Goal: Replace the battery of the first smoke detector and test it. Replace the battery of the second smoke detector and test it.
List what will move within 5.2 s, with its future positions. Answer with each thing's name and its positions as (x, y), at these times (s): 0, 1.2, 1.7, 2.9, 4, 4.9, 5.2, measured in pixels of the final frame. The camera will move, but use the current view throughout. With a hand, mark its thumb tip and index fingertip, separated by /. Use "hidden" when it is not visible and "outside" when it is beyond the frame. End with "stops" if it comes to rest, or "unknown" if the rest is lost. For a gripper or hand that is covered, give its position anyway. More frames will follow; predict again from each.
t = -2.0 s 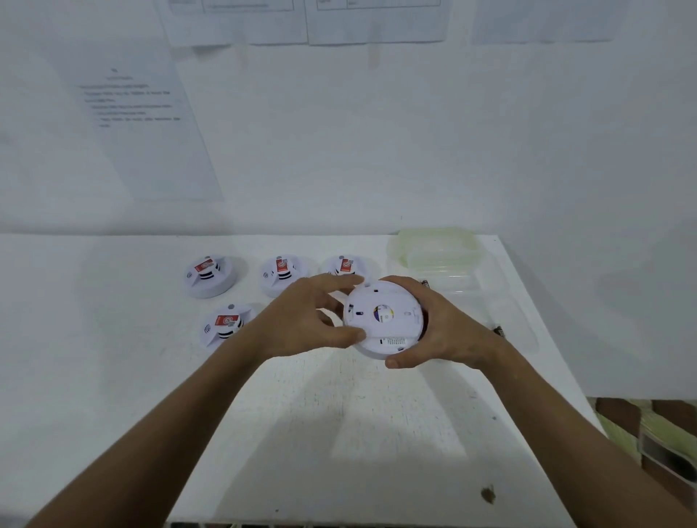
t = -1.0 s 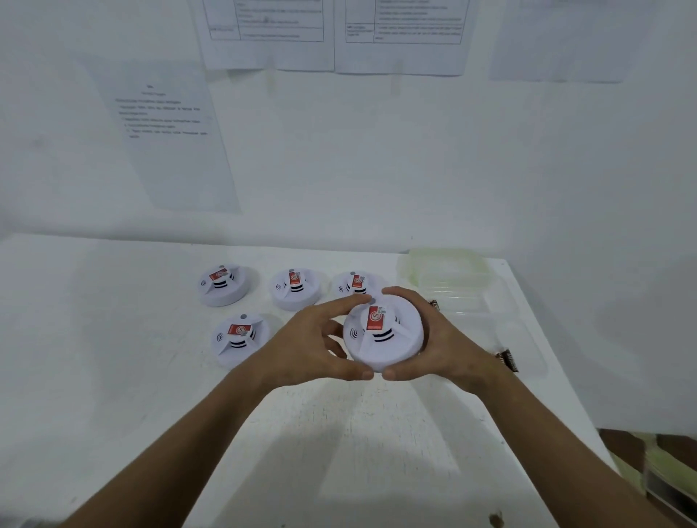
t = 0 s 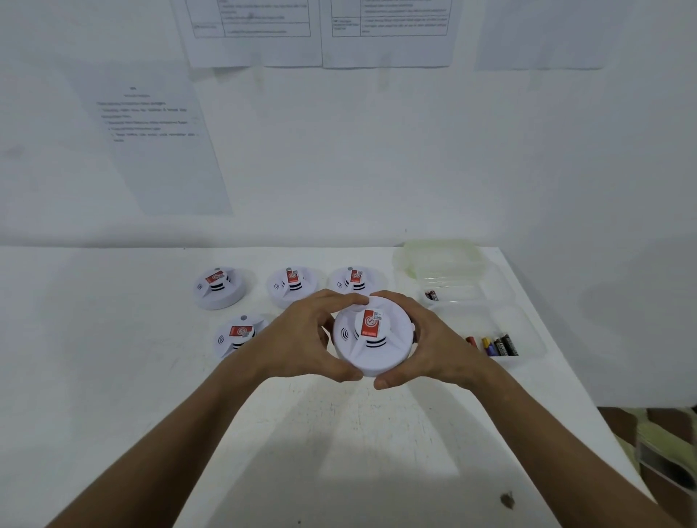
white round smoke detector: (372, 335) (366, 334) (346, 332) (340, 326) (330, 335) (330, 348) (330, 348)
left hand: (361, 373)/(369, 298) (358, 372)/(362, 305) (338, 363)/(341, 310) (333, 355)/(333, 300) (327, 363)/(321, 318) (277, 334)/(267, 297) (225, 368)/(206, 319)
right hand: (374, 382)/(369, 301) (366, 384)/(364, 301) (347, 374)/(353, 304) (340, 364)/(343, 297) (330, 372)/(336, 317) (298, 344)/(307, 286) (246, 363)/(252, 298)

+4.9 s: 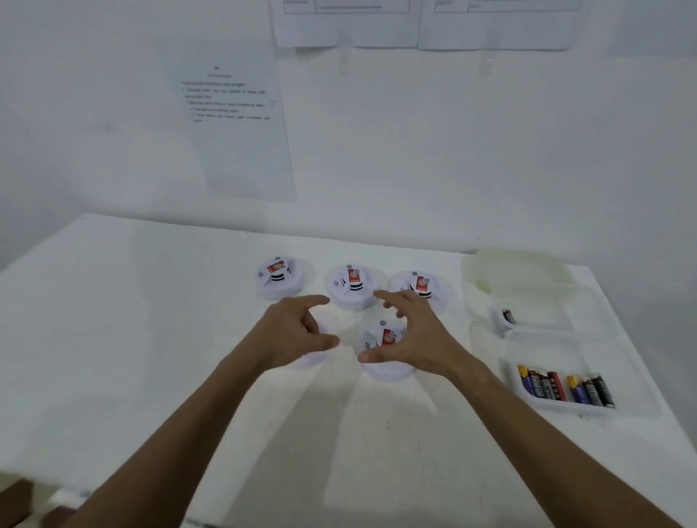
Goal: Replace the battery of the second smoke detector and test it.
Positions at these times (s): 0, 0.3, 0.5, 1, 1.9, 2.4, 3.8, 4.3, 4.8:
white round smoke detector: (313, 351) (313, 351) (292, 337) (317, 328) (469, 322) (533, 332) (604, 359) (622, 366) (624, 384)
white plastic mounting plate: hidden hidden hidden hidden (433, 315) (464, 324) (516, 343) (460, 355) (461, 413)
blue and yellow AA battery: hidden hidden hidden hidden hidden hidden hidden (538, 351) (541, 368)
blue and yellow AA battery: hidden hidden hidden hidden hidden hidden hidden (553, 352) (556, 368)
left hand: (339, 340)/(330, 297) (283, 365)/(266, 310) (289, 368)/(282, 327) (303, 349)/(298, 294) (428, 351)/(419, 290) (478, 357)/(452, 308) (547, 383)/(504, 335) (487, 401)/(448, 357) (480, 442)/(450, 409)
right hand: (360, 353)/(373, 291) (304, 364)/(313, 295) (303, 374)/(314, 302) (329, 364)/(321, 290) (440, 372)/(434, 287) (474, 376)/(465, 289) (528, 400)/(530, 315) (561, 409)/(565, 324) (571, 425)/(567, 338)

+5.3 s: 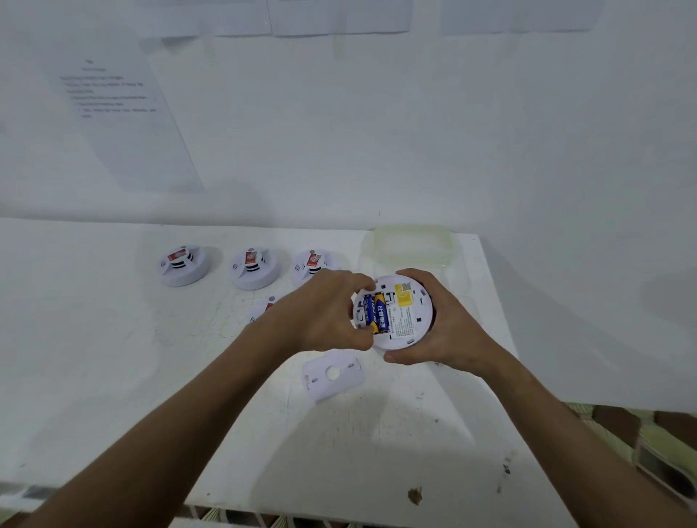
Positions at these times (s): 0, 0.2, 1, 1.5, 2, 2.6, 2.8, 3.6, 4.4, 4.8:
white round smoke detector: (394, 312) (395, 309) (441, 288) (475, 276) (474, 273) (476, 267) (474, 265) (473, 267) (491, 278) (518, 300)
blue and yellow AA battery: (370, 314) (371, 309) (417, 287) (398, 254) (402, 283) hidden hidden (402, 283) stops
blue and yellow AA battery: (381, 312) (382, 310) (426, 287) (465, 273) (463, 271) (461, 264) (459, 262) (445, 231) (421, 267) (411, 282)
left hand: (377, 330)/(381, 284) (381, 328)/(380, 285) (425, 303)/(425, 285) (393, 243)/(392, 241) (399, 268)/(396, 273) (459, 268)/(461, 250) (457, 267)/(459, 247) (446, 229)/(438, 219) (431, 273)/(424, 270) (460, 339)/(447, 315)
right hand: (387, 357)/(393, 281) (385, 352)/(394, 279) (423, 327)/(440, 262) (460, 315)/(479, 252) (462, 311)/(476, 253) (457, 303)/(471, 242) (455, 303)/(470, 242) (459, 304)/(474, 246) (477, 318)/(495, 258) (503, 341)/(522, 279)

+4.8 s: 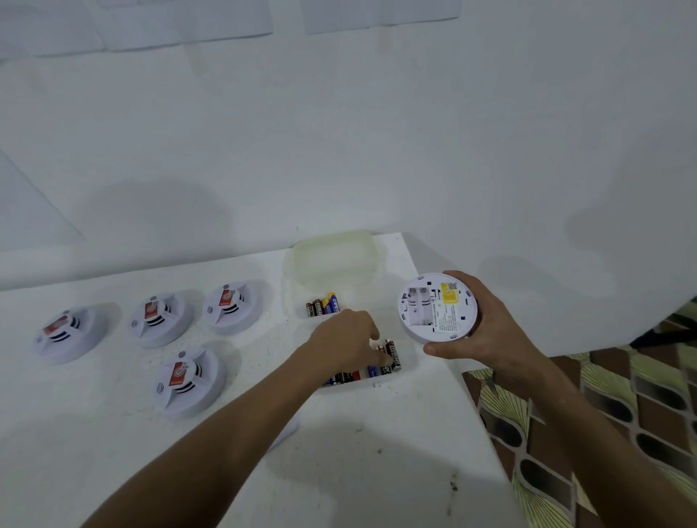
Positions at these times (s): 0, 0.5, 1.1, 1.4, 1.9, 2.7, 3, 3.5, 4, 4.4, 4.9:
white round smoke detector: (437, 307) (441, 319) (425, 318) (422, 317) (423, 316) (451, 321) (445, 321) (381, 318) (313, 331) (283, 346) (317, 343)
white plastic mounting plate: (284, 434) (284, 434) (284, 434) (284, 434) (284, 434) (284, 434) (284, 434) (284, 434) (284, 434) (284, 434) (262, 428)
black and silver AA battery: (383, 358) (371, 326) (399, 305) (405, 308) (409, 317) (439, 320) (434, 320) (365, 321) (298, 335) (266, 352) (302, 349)
black and silver AA battery: (393, 355) (393, 355) (393, 355) (393, 355) (393, 355) (390, 355) (385, 336) (335, 318) (291, 334) (261, 350) (295, 348)
left hand: (392, 356)/(378, 329) (379, 320)/(372, 316) (406, 291)/(398, 277) (407, 294)/(403, 281) (402, 352)/(405, 294) (400, 352)/(382, 351) (393, 336)/(386, 331) (348, 318)/(352, 305) (296, 352)/(271, 304) (264, 366)/(242, 330) (274, 454)/(246, 397)
right hand: (429, 353)/(438, 284) (433, 367)/(441, 293) (415, 364)/(422, 289) (412, 364)/(419, 291) (416, 359)/(418, 292) (441, 364)/(449, 297) (437, 365)/(444, 298) (377, 366)/(374, 292) (316, 380)/(307, 301) (290, 395)/(276, 316) (322, 395)/(308, 315)

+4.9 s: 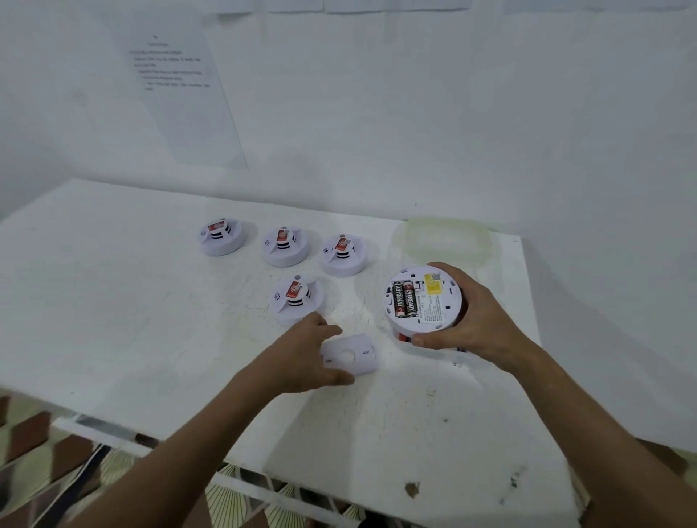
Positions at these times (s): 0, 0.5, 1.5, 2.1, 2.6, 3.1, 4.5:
white round smoke detector: (424, 299) (419, 306) (353, 297) (305, 278) (263, 287) (235, 284) (212, 296)
white plastic mounting plate: (347, 356) (342, 341) (353, 294) (311, 275) (282, 288) hidden hidden
left hand: (356, 378)/(341, 327) (346, 365)/(325, 347) (347, 317)/(348, 268) (270, 308)/(287, 253) (234, 289)/(245, 246) (218, 319)/(234, 250) (194, 326)/(208, 257)
right hand: (416, 344)/(421, 273) (412, 352)/(414, 281) (346, 343)/(356, 267) (289, 321)/(313, 252) (256, 326)/(264, 251) (239, 329)/(248, 254) (222, 337)/(228, 261)

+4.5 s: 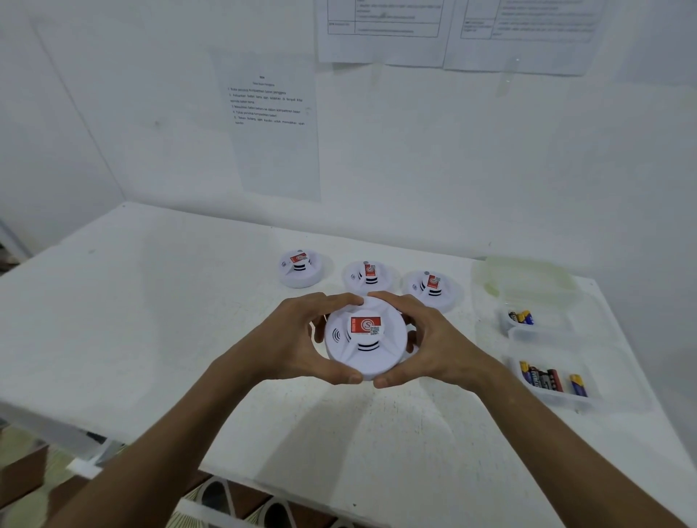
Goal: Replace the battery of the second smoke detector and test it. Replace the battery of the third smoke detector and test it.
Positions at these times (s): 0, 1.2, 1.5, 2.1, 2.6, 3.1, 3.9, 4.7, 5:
white round smoke detector: (366, 336) (349, 324) (349, 322) (348, 322) (341, 319) (335, 313) (316, 316) stops
left hand: (361, 369)/(367, 297) (342, 363)/(348, 288) (342, 357)/(348, 289) (341, 356)/(347, 289) (335, 352)/(341, 287) (327, 344)/(330, 284) (309, 342)/(315, 309) (289, 274)/(285, 242) (292, 287)/(288, 259)
right hand: (373, 381)/(367, 299) (352, 368)/(352, 289) (352, 366)/(354, 287) (353, 363)/(356, 288) (343, 358)/(348, 288) (335, 351)/(347, 283) (313, 342)/(326, 303) (302, 286)/(320, 247) (298, 285)/(312, 241)

